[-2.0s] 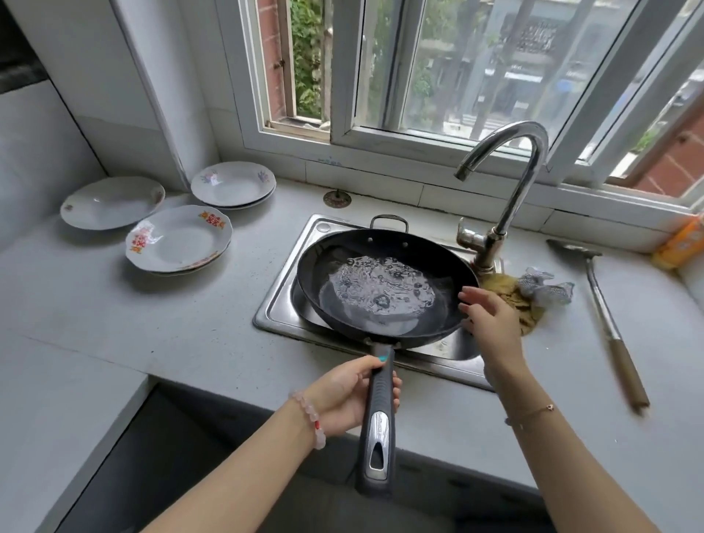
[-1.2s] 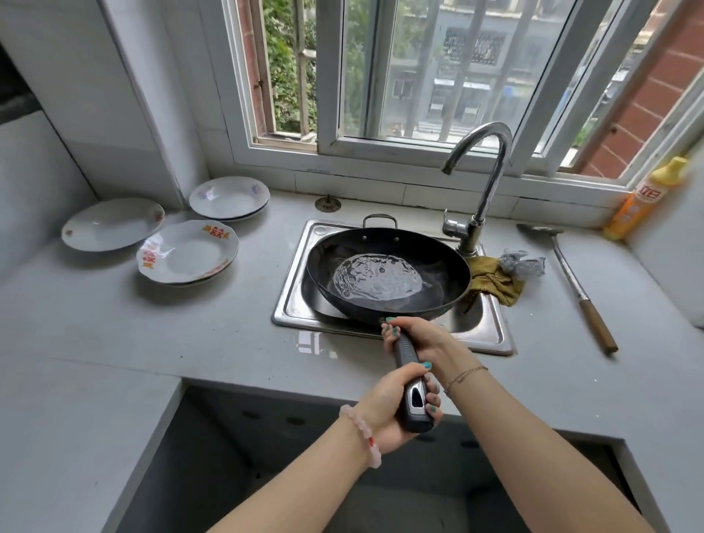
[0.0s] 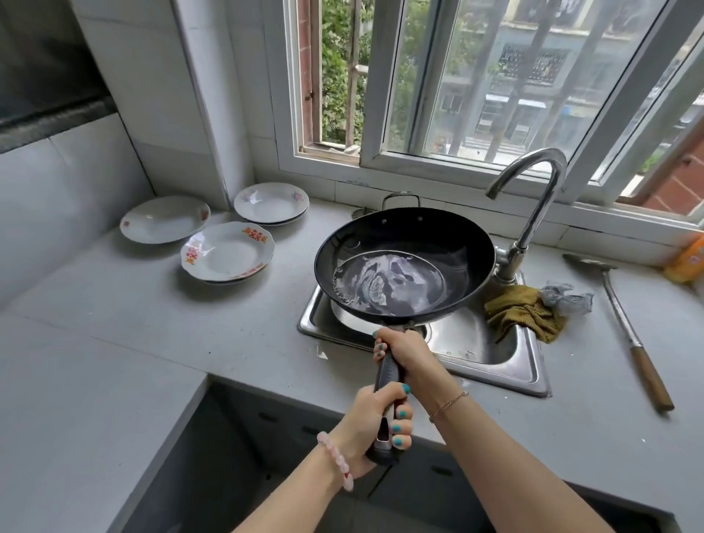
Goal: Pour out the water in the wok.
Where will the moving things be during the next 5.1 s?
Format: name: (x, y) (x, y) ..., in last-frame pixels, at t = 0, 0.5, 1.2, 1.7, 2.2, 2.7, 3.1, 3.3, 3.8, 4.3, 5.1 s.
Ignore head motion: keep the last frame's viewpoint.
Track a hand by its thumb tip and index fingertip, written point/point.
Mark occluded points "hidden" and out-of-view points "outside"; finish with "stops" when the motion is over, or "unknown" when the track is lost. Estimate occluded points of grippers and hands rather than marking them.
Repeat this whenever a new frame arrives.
black wok with long handle: (404, 267) (387, 276) (371, 235) (367, 195) (372, 215) (354, 195) (374, 205) (354, 214) (357, 200) (369, 257) (423, 279)
left hand: (410, 391)/(403, 399) (395, 400)/(391, 403) (350, 380)/(342, 383) (344, 351)/(330, 342) (346, 367)/(332, 356) (353, 378)/(339, 368) (337, 383)/(320, 363) (353, 395)/(341, 394) (371, 386)/(362, 398) (391, 403)/(380, 413) (448, 415)/(444, 425)
right hand: (373, 337)/(381, 335) (355, 336)/(366, 335) (328, 304)/(353, 321) (321, 290)/(347, 297) (324, 309)/(349, 314) (319, 315)/(349, 321) (314, 316)/(339, 323) (321, 324)/(350, 333) (321, 307)/(342, 316) (338, 330)/(346, 334) (390, 344)/(399, 346)

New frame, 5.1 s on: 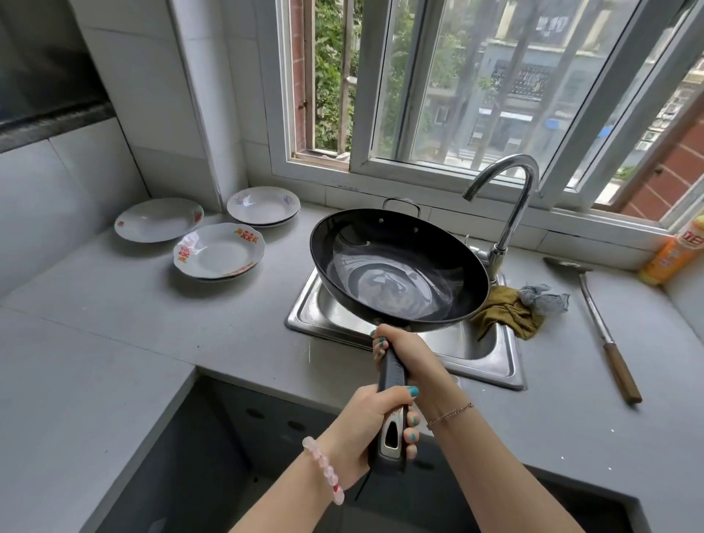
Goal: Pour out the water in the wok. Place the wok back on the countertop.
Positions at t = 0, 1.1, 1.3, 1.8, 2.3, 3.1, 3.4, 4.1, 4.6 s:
black wok with long handle: (398, 270) (426, 314) (454, 352) outside hidden hidden hidden hidden hidden
left hand: (418, 394)/(413, 403) (395, 453)/(370, 494) (396, 519)/outside outside unknown
right hand: (369, 334)/(377, 334) (377, 382)/(380, 387) (389, 421)/(392, 433) outside unknown

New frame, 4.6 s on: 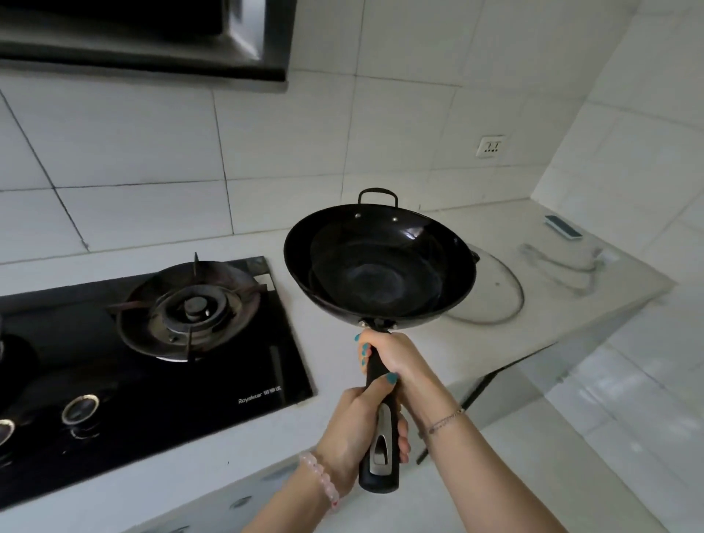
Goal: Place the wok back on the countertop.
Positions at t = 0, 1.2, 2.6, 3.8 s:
left hand: (396, 381)/(399, 413) (435, 328)/(444, 342) (439, 369)/(448, 385) (391, 350)/(397, 355)
right hand: (356, 341)/(365, 349) (386, 317)/(399, 320) (387, 355)/(396, 355) (410, 324)/(406, 336)

